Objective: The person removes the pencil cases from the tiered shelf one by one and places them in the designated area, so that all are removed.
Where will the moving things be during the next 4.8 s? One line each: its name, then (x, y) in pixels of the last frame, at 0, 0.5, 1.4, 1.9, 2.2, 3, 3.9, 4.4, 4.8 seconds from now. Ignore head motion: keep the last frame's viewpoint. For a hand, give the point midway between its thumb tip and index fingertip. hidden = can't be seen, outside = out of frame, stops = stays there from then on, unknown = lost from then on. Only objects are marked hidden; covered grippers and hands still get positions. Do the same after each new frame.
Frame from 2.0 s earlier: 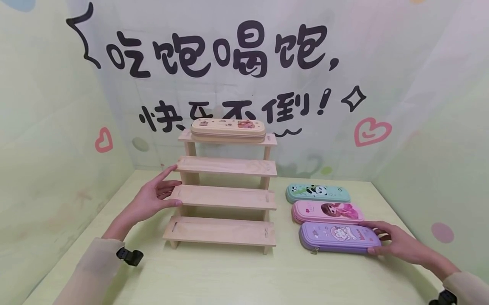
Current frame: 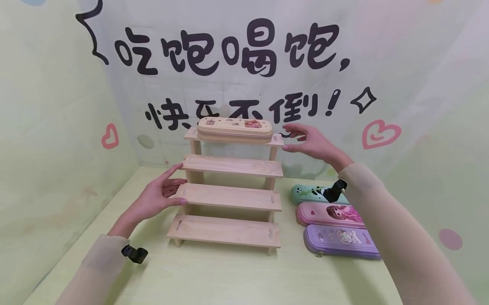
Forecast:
cream cartoon pencil case: (235, 128) (235, 128) (239, 128) (244, 130) (251, 133) (271, 142) (299, 168) (316, 190) (334, 213)
right hand: (284, 137) (265, 126) (262, 127) (267, 131) (275, 133) (297, 143) (326, 171) (346, 193) (365, 216)

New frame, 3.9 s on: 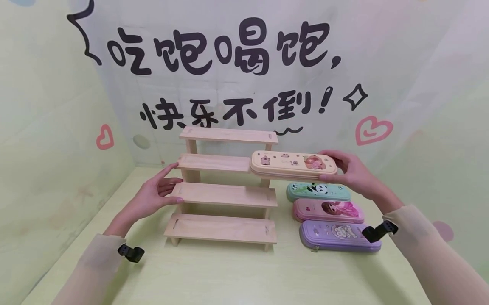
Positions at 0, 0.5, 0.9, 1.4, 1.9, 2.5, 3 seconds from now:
cream cartoon pencil case: (293, 164) (310, 186) (328, 207) (347, 239) (359, 263) (358, 265) (356, 265)
right hand: (320, 166) (339, 188) (358, 210) (381, 242) (393, 263) (390, 267) (384, 267)

